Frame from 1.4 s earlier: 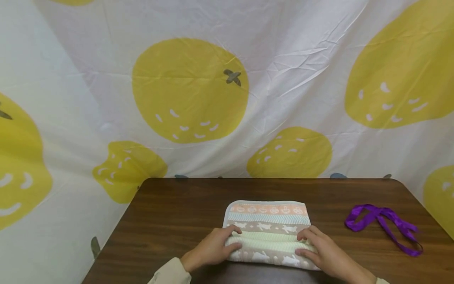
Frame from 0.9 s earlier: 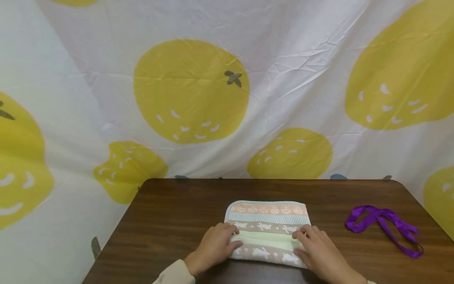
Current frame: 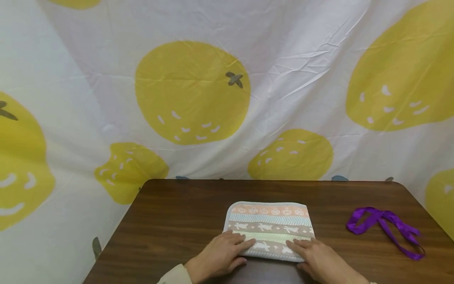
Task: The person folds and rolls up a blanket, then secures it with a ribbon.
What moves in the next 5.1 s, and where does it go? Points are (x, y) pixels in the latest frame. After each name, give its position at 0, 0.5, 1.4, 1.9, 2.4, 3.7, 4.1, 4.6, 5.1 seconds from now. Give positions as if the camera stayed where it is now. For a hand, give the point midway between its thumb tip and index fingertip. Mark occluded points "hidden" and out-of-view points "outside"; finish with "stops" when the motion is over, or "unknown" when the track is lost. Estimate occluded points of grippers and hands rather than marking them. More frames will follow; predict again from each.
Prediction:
pastel striped patterned blanket: (269, 232) (269, 231) (269, 233) (269, 238) (269, 246) (268, 240) stops

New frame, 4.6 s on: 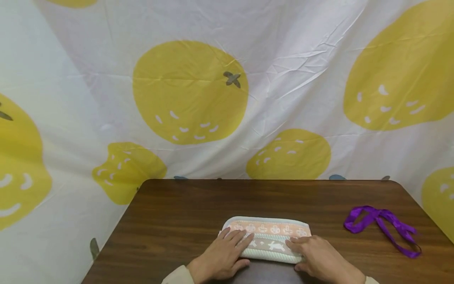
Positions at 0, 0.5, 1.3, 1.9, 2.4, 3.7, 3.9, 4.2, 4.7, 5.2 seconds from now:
pastel striped patterned blanket: (267, 239) (267, 240) (270, 249) (271, 240) (268, 236) (268, 234) (268, 234) (268, 232) (268, 227) (265, 209)
left hand: (254, 241) (253, 242) (249, 247) (250, 226) (253, 222) (256, 227) (256, 227) (256, 226) (255, 221) (251, 204)
right hand: (289, 249) (290, 248) (290, 251) (289, 227) (284, 225) (279, 230) (280, 230) (281, 227) (283, 222) (280, 204)

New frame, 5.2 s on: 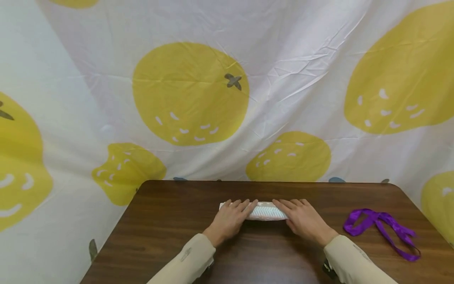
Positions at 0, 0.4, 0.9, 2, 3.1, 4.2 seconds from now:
purple satin ribbon: (381, 225) (381, 225) (381, 225) (381, 225) (374, 221) (368, 220)
right hand: (280, 206) (278, 199) (277, 200) (277, 204) (366, 205) (372, 209)

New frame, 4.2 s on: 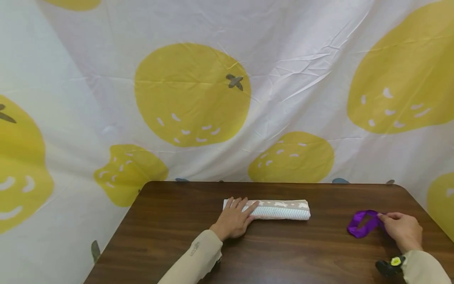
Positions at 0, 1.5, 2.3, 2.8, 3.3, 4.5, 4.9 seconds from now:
purple satin ribbon: (373, 222) (316, 233) (286, 254) (272, 260) (263, 255) (262, 239) (265, 238)
right hand: (377, 211) (301, 223) (277, 246) (273, 254) (289, 256) (340, 239) (344, 235)

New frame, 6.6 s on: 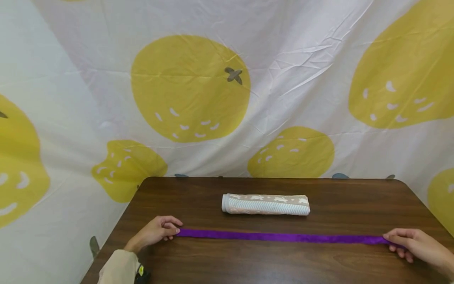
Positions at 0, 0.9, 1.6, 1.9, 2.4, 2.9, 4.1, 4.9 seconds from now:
left hand: (186, 223) (186, 221) (183, 219) (189, 212) (220, 200) (244, 197) (253, 199) (251, 198)
right hand: (378, 235) (378, 234) (384, 227) (368, 219) (325, 206) (296, 199) (282, 199) (284, 198)

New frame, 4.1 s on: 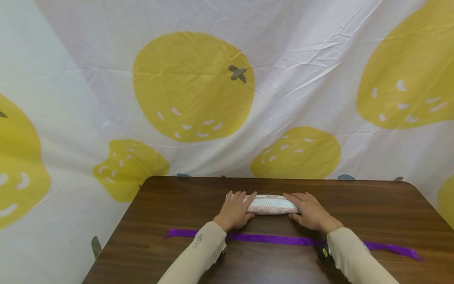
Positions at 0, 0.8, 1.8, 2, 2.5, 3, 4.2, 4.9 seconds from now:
pastel striped patterned blanket: (270, 204) (271, 203) (268, 208) (267, 212) (266, 219) (272, 225) (276, 234) (276, 236)
left hand: (257, 200) (255, 199) (246, 194) (247, 194) (255, 197) (271, 200) (277, 208) unknown
right hand: (286, 201) (288, 200) (286, 212) (284, 219) (277, 238) (269, 254) (265, 271) (265, 275)

